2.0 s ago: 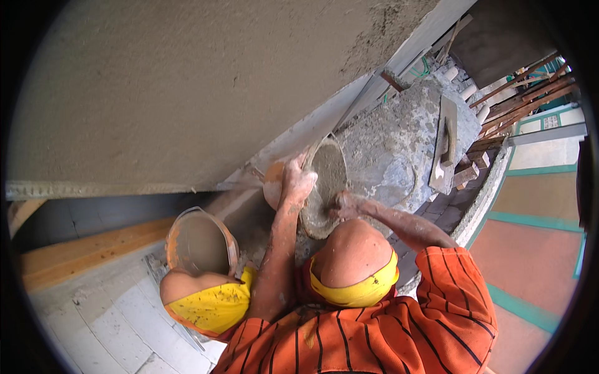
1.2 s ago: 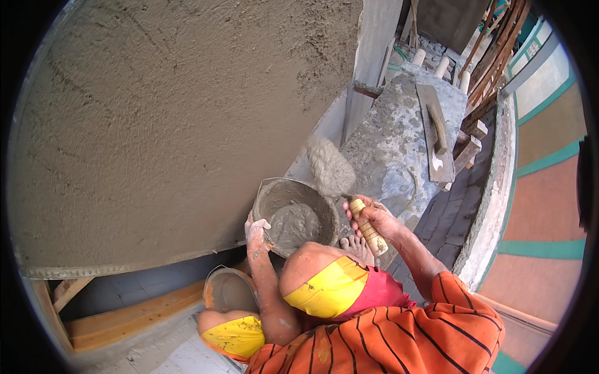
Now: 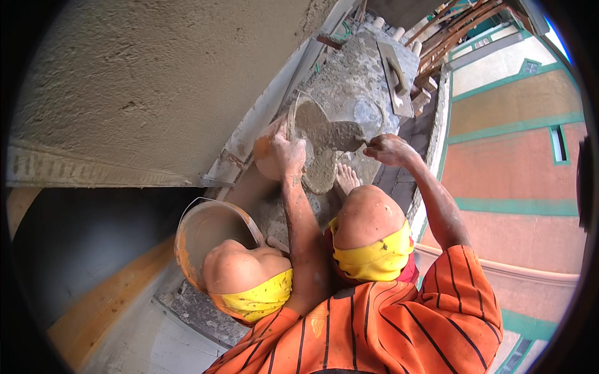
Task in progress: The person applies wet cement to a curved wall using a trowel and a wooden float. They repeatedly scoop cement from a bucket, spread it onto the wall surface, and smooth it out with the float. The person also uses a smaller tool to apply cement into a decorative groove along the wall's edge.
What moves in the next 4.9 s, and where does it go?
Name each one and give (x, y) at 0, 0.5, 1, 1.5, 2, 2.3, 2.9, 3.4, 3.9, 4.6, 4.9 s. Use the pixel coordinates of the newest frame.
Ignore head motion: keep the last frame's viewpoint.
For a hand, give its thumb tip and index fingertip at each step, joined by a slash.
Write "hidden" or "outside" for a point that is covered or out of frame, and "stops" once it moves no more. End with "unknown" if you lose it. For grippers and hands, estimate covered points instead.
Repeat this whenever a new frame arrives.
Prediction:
orange cement-coated bucket: (298, 147) (312, 147) (293, 139) (286, 143) (295, 141) (293, 138) (295, 143) (298, 137) (312, 146) (306, 143) (284, 149)
pointed trowel with yellowish handle: (360, 140) (321, 182) (325, 159) (441, 63) outside (307, 20) outside (433, 15) (348, 134) (315, 166) (344, 137)
left hand: (295, 141)/(292, 120) (312, 145)/(310, 121) (272, 144)/(257, 125) (261, 155)/(243, 135) (272, 151)/(257, 131) (274, 148)/(257, 129) (272, 151)/(263, 134) (276, 146)/(262, 124) (304, 146)/(301, 126) (284, 148)/(276, 126) (259, 161)/(244, 139)
right hand: (369, 156)/(368, 152) (325, 187)/(330, 190) (339, 174)/(329, 169) (445, 71)/(440, 59) (334, 13)/(351, 1) (311, 9)/(306, 9) unknown

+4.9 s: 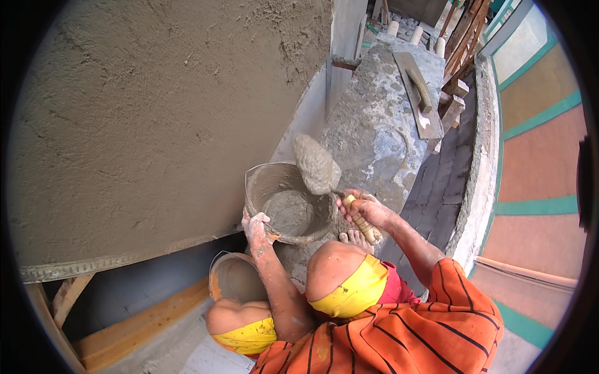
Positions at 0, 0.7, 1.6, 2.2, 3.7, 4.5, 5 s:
orange cement-coated bucket: (290, 203) (292, 207) (293, 206) (292, 206) (290, 197) (288, 209) (282, 212)
pointed trowel with yellowish handle: (337, 192) (323, 20) (254, 9) (423, 74) (319, 207) (328, 92) (303, 107)
left hand: (265, 219)/(254, 198) (274, 210)/(265, 191) (270, 211)/(261, 189) (266, 216)/(257, 194) (268, 214)/(252, 194) (261, 223)/(249, 202) (252, 226)/(242, 208)
right hand: (349, 208)/(338, 201) (301, 28)/(301, 28) (239, 1)/(238, 6) (397, 63)/(415, 66) (335, 217)/(335, 215) (317, 99)/(322, 98) (296, 106)/(295, 107)

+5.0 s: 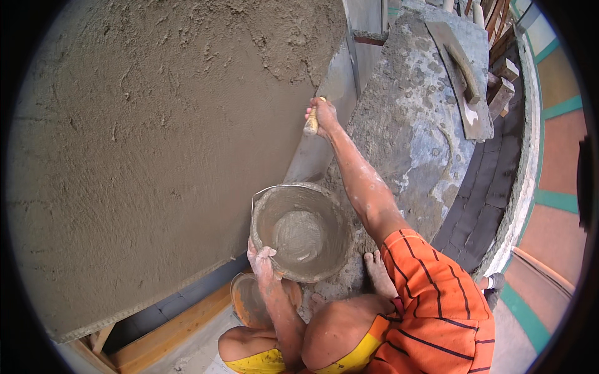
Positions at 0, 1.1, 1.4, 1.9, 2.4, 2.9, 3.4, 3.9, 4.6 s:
orange cement-coated bucket: (301, 233) (297, 235) (305, 234) (317, 240) (308, 234) (295, 230) stops
pointed trowel with yellowish handle: (321, 101) (415, 122) (328, 175) (348, 220) (328, 244) (350, 177) (313, 50) (301, 59) (376, 75)
left hand: (268, 251)/(258, 229) (265, 254)/(255, 230) (279, 244)/(272, 217) (310, 244)/(302, 210) (282, 245)/(272, 215) (264, 246)/(255, 220) stops
right hand: (312, 102)/(312, 103) (373, 118)/(388, 113) (347, 223)/(340, 207) (359, 230)/(362, 222) (340, 258)/(341, 242) (364, 212)/(356, 199) (301, 64)/(308, 56) (290, 47)/(289, 50) (352, 78)/(361, 72)

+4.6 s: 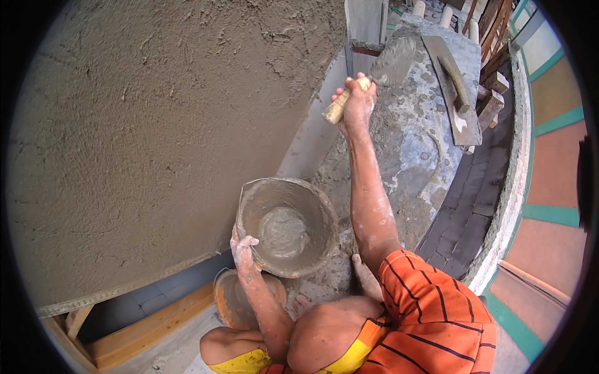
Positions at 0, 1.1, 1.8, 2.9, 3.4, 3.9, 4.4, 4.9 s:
orange cement-coated bucket: (286, 227) (283, 230) (304, 203) (327, 182) (352, 166) (355, 137) (331, 156) (329, 174)
pointed trowel with yellowish handle: (373, 79) (286, 119) (439, 57) (370, 146) (406, 166) (364, 167) (380, 123) (353, 60)
left hand: (253, 242)/(245, 217) (251, 245)/(242, 221) (268, 222)/(258, 194) (329, 190)/(328, 151) (357, 184)/(365, 147) (334, 160)/(320, 127) (298, 173)/(286, 150) (297, 196)/(282, 169)
right hand: (350, 79)/(359, 75) (265, 134)/(272, 126) (411, 56)/(421, 50) (391, 172)/(388, 158) (407, 176)/(411, 164) (379, 179)/(385, 179) (397, 148)/(385, 139) (343, 69)/(350, 66)

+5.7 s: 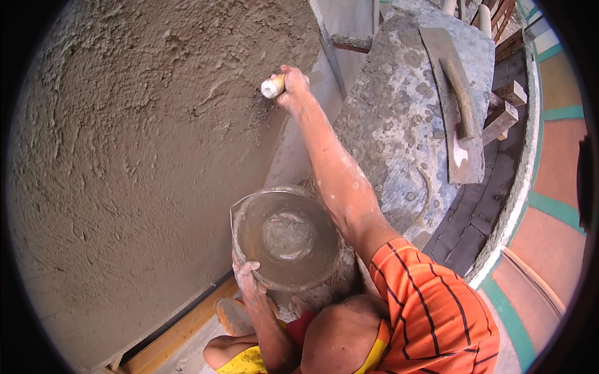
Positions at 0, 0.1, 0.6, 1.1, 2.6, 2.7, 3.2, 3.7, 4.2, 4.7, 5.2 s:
orange cement-coated bucket: (286, 239) (288, 237) (287, 236) (285, 238) (288, 235) (287, 236) (284, 238) (288, 234) (293, 210) (316, 220) (327, 215)
pointed trowel with yellowish handle: (283, 82) (287, 64) (320, 39) (321, 47) (318, 78) (300, 85) (259, 85) (436, 67) (359, 188) (358, 191) (388, 205)
left hand: (256, 267)/(242, 238) (257, 266)/(242, 237) (254, 262)/(242, 233) (253, 263)/(240, 235) (255, 259)/(243, 232) (254, 259)/(242, 232) (253, 259)/(241, 232) (254, 260)/(242, 232) (256, 228)/(249, 191) (314, 223)/(315, 182) (340, 237)/(354, 202)
right hand: (282, 68)/(283, 69) (288, 48)/(287, 48) (323, 41)/(314, 36) (303, 61)/(315, 52) (300, 80)/(301, 77) (295, 76)/(293, 78) (231, 107)/(244, 91) (384, 80)/(405, 52) (378, 223)/(378, 205) (384, 210)/(378, 203) (390, 211)/(397, 203)

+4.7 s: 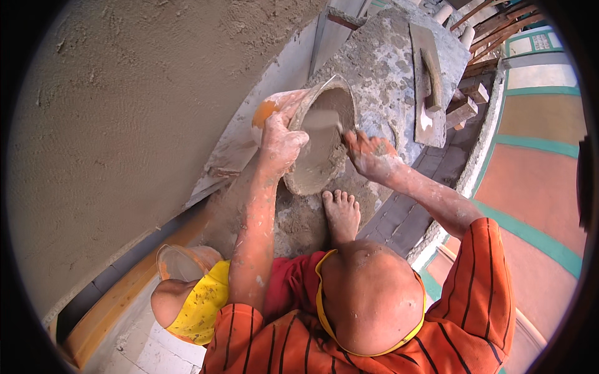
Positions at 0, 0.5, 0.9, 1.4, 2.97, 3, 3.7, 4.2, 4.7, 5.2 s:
orange cement-coated bucket: (305, 134) (319, 127) (325, 124) (276, 125) (272, 146) (273, 146) (264, 149) (269, 148) (263, 152) (256, 165)
pointed trowel with yellowish handle: (337, 127) (361, 146) (321, 162) (324, 127) outside outside (307, 9) outside outside (294, 28)
left hand: (303, 135)/(311, 97) (328, 152)/(348, 118) (310, 138)/(314, 91) (242, 141)/(227, 106) (233, 157)/(225, 124) (233, 156)/(224, 123) (226, 162)/(218, 129) (231, 159)/(224, 128) (223, 167)/(216, 135) (213, 179)/(208, 142)
right hand: (359, 149)/(355, 140) (363, 151)/(369, 146) (327, 176)/(334, 183) (341, 152)/(330, 153) outside outside (297, 17)/(301, 15) outside outside (266, 36)/(275, 33)

